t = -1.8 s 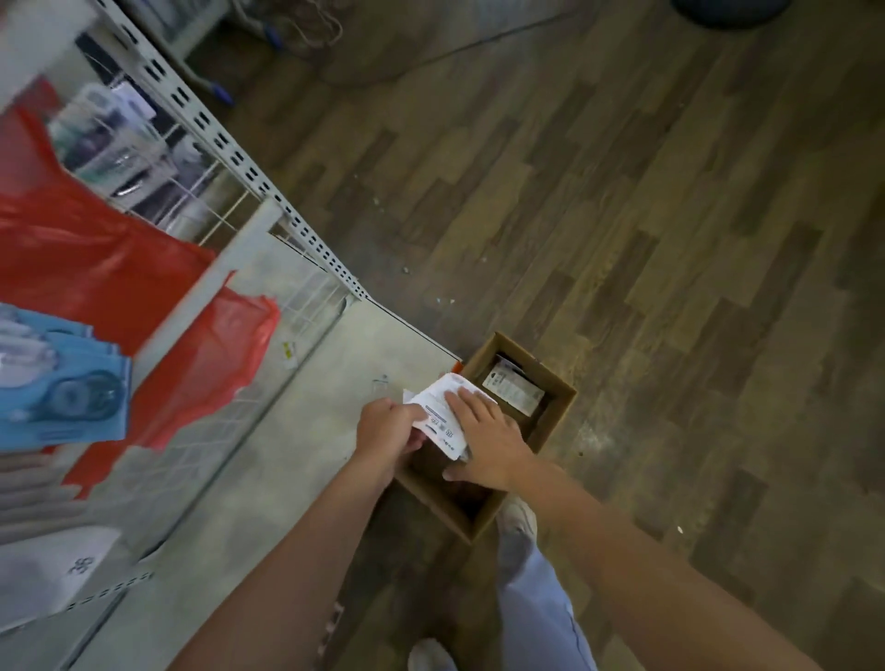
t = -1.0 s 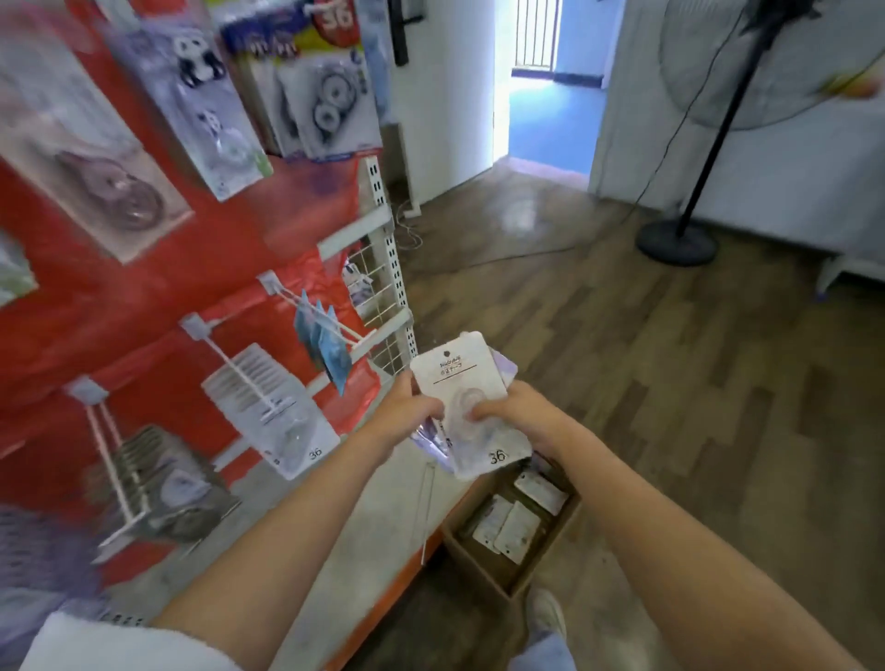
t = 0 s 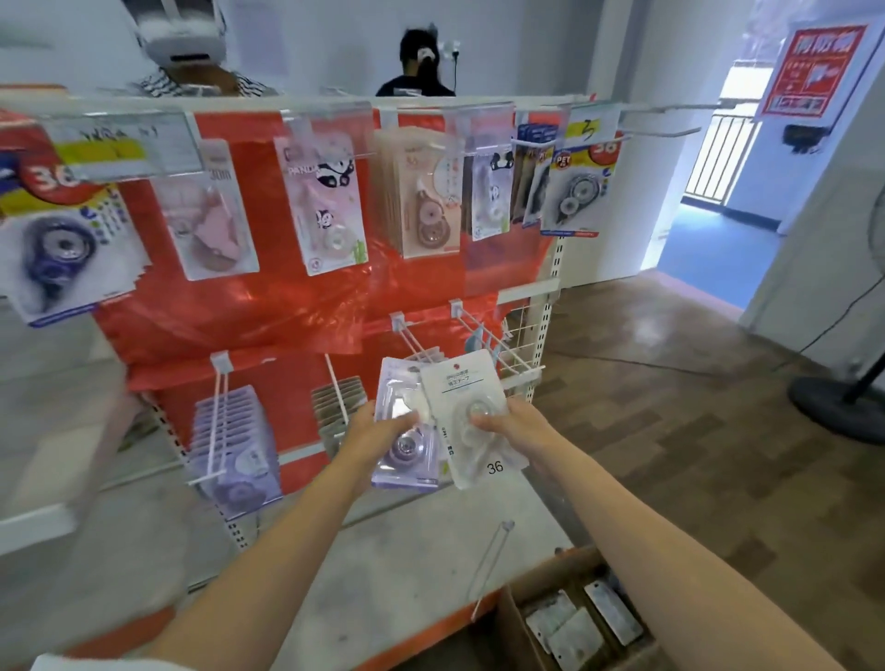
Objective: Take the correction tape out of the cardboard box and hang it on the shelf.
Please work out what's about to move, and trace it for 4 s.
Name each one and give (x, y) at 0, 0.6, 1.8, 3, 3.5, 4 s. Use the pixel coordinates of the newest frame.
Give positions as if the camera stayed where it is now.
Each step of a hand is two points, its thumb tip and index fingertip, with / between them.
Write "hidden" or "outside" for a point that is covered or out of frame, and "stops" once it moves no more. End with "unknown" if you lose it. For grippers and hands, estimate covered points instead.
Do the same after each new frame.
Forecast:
white correction tape pack: (473, 418) (482, 451) (457, 427) (441, 423) stops
purple correction tape pack: (407, 425) (399, 445) (398, 444) (378, 433) (318, 495) (259, 515)
left hand: (420, 419)/(407, 409) (406, 442)/(397, 424) (409, 437)/(402, 425) (380, 433)/(377, 417) (314, 494)/(311, 505) (210, 559)/(202, 562)
right hand: (468, 416)/(466, 414) (484, 450)/(486, 433) (461, 407)/(472, 403) (402, 402)/(414, 414) (304, 510)/(322, 479) (253, 518)/(266, 494)

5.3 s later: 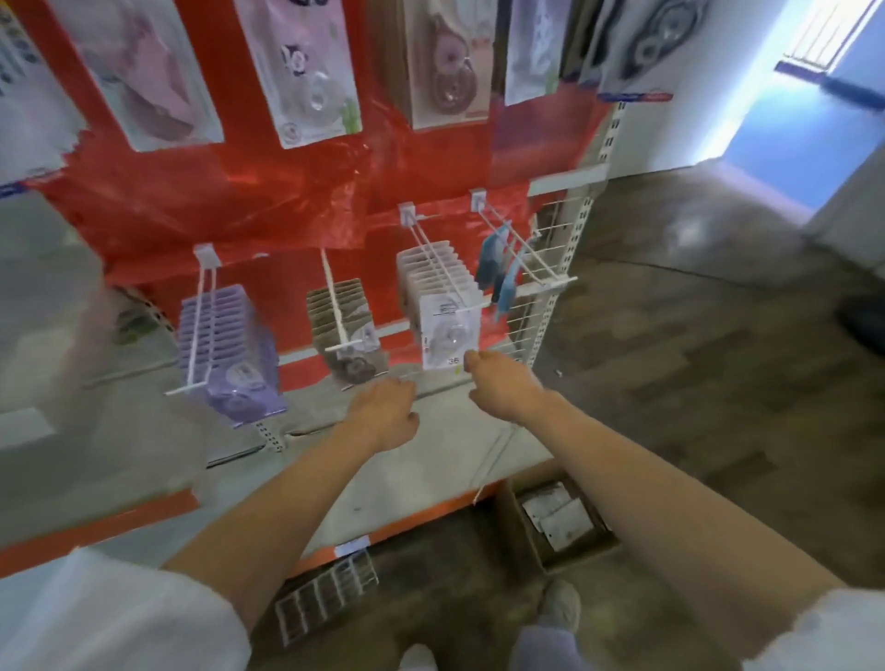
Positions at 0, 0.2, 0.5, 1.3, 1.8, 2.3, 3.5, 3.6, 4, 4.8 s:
white correction tape pack: (566, 524) (566, 524) (566, 524) (566, 524) (566, 524) (578, 527) (616, 429) (609, 419) (612, 374) (545, 322)
white correction tape pack: (545, 505) (545, 505) (545, 505) (545, 505) (545, 505) (569, 514) (605, 451) (604, 451) (602, 421) (560, 373)
left hand: (415, 408)/(409, 391) (500, 412)/(493, 396) (599, 420)/(595, 409) (596, 491)/(593, 491) (558, 526)/(539, 511) (571, 527)/(562, 527) (630, 391)/(623, 384) (627, 383)/(620, 376) (632, 342)/(623, 316) (545, 355)/(527, 331)
right hand: (482, 385)/(471, 360) (577, 393)/(576, 365) (695, 401)/(695, 383) (646, 497)/(646, 489) (603, 515)/(603, 506) (607, 515)/(611, 510) (615, 428)/(628, 407) (613, 423)/(624, 404) (610, 385)/(624, 362) (554, 337)/(566, 315)

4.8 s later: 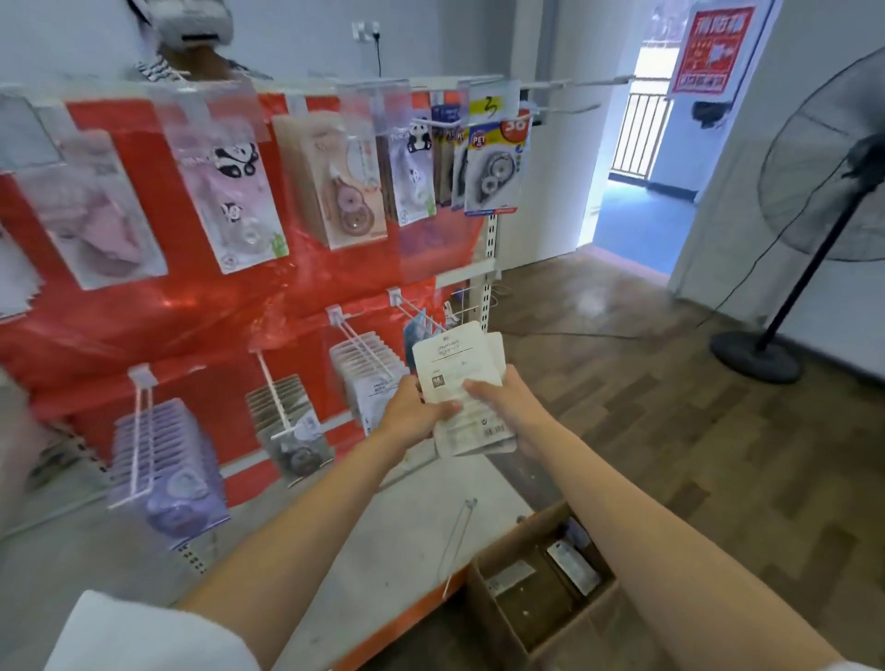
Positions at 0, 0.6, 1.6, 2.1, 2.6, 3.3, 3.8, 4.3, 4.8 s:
white correction tape pack: (456, 379) (402, 383) (360, 390) (360, 398) (337, 429) (340, 432) (352, 421) (361, 416) (371, 427)
white correction tape pack: (480, 422) (485, 387) (400, 390) (411, 397) (425, 430) (401, 420) (416, 406) (404, 397) (404, 397)
left hand: (458, 403)/(441, 387) (392, 399)/(378, 382) (400, 411)/(403, 392) (394, 405)/(388, 391) (347, 434)/(339, 420) (348, 445)/(342, 426) (356, 432)/(349, 419) (363, 427)/(353, 412) (368, 428)/(360, 411)
right hand: (463, 388)/(470, 370) (494, 373)/(495, 370) (430, 406)/(419, 390) (404, 400)/(414, 402) (429, 435)/(434, 421) (404, 426)/(411, 414) (416, 411)/(431, 412) (434, 404)/(434, 401) (381, 424)/(397, 426)

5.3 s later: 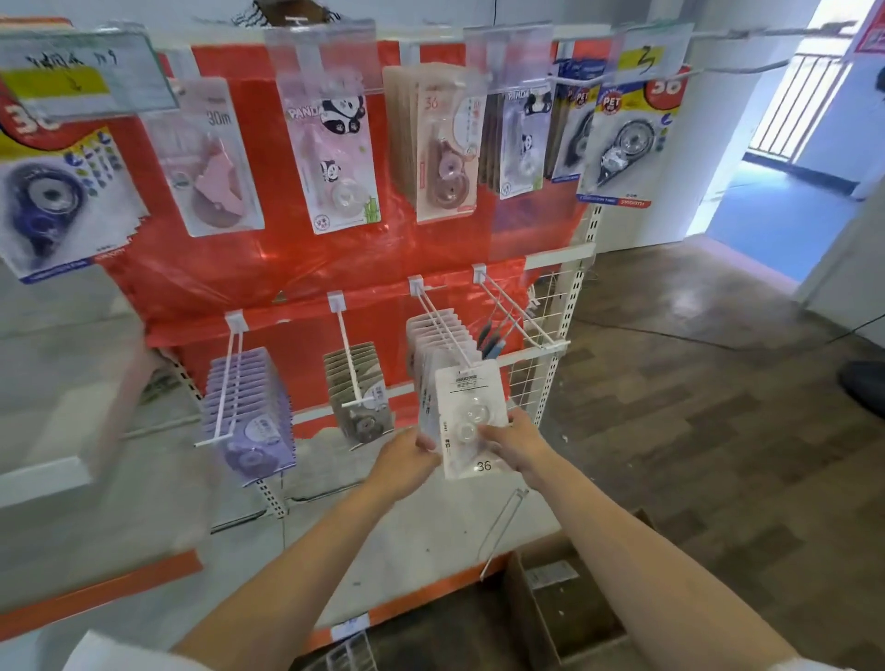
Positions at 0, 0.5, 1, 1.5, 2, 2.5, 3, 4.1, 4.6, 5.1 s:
white correction tape pack: (473, 419) (475, 411) (460, 388) (454, 372) (445, 370) stops
blue correction tape pack: (550, 574) (550, 574) (550, 574) (550, 574) (550, 574) (550, 574) (550, 574) (550, 574) (573, 571) (605, 540)
olive correction tape pack: (621, 581) (621, 581) (621, 581) (621, 581) (621, 581) (621, 581) (621, 581) (621, 581) (602, 593) (629, 545)
left hand: (435, 456)/(436, 450) (441, 454)/(440, 440) (456, 447)/(451, 435) (460, 447)/(455, 434) (497, 470)/(494, 459) (610, 494)/(604, 491) (615, 543)/(612, 539) (559, 583)/(557, 571) (568, 579)/(566, 567) (607, 526)/(602, 526)
right hand: (471, 434)/(474, 422) (482, 422)/(481, 412) (467, 395)/(470, 389) (464, 382)/(475, 374) (516, 411)/(516, 404) (660, 474)/(660, 468) (668, 553)/(668, 548) (610, 593)/(629, 575) (589, 588)/(615, 588) (619, 534)/(634, 548)

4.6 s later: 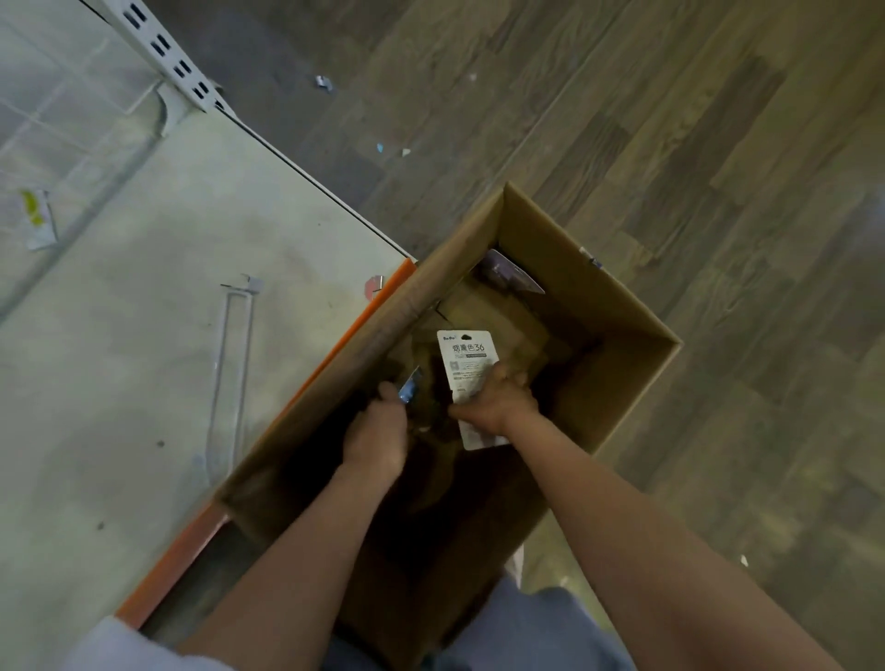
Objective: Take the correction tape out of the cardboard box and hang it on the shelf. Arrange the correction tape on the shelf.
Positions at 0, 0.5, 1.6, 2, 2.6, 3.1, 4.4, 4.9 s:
blue correction tape pack: (408, 389) (384, 448) hidden hidden hidden hidden hidden hidden
olive correction tape pack: (474, 387) (479, 465) hidden hidden hidden hidden hidden hidden
left hand: (398, 422)/(391, 393) (359, 433)/(353, 412) unknown
right hand: (446, 409)/(495, 363) (397, 509)/(499, 454) unknown

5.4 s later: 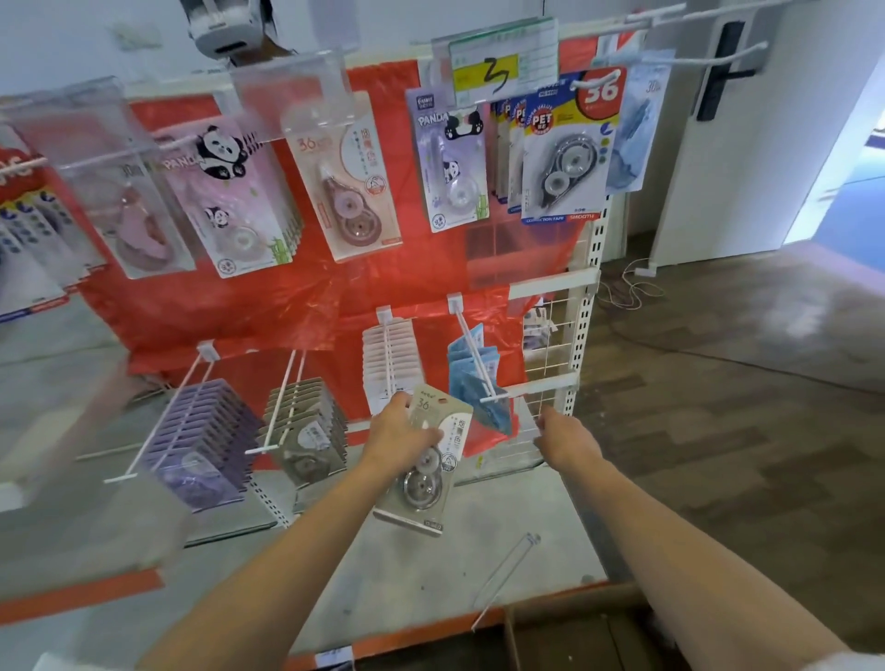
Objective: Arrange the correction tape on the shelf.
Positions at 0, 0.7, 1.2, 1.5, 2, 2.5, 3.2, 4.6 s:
olive correction tape pack: (423, 461) (372, 469) (311, 511) (311, 503) (326, 466) (304, 455) (304, 455) hidden
left hand: (439, 430)/(425, 409) (366, 445)/(354, 429) (266, 500)/(268, 512) (249, 504)/(252, 497) (236, 495)/(237, 485) (274, 500)/(279, 484) (526, 540)/(533, 515) (602, 626)/(608, 617)
right hand: (541, 435)/(541, 426) (413, 457)/(427, 474) (300, 535)/(303, 511) (304, 524)/(300, 503) (313, 473)/(331, 452) (355, 470)/(358, 451) (617, 568)/(621, 539) (671, 657)/(674, 644)

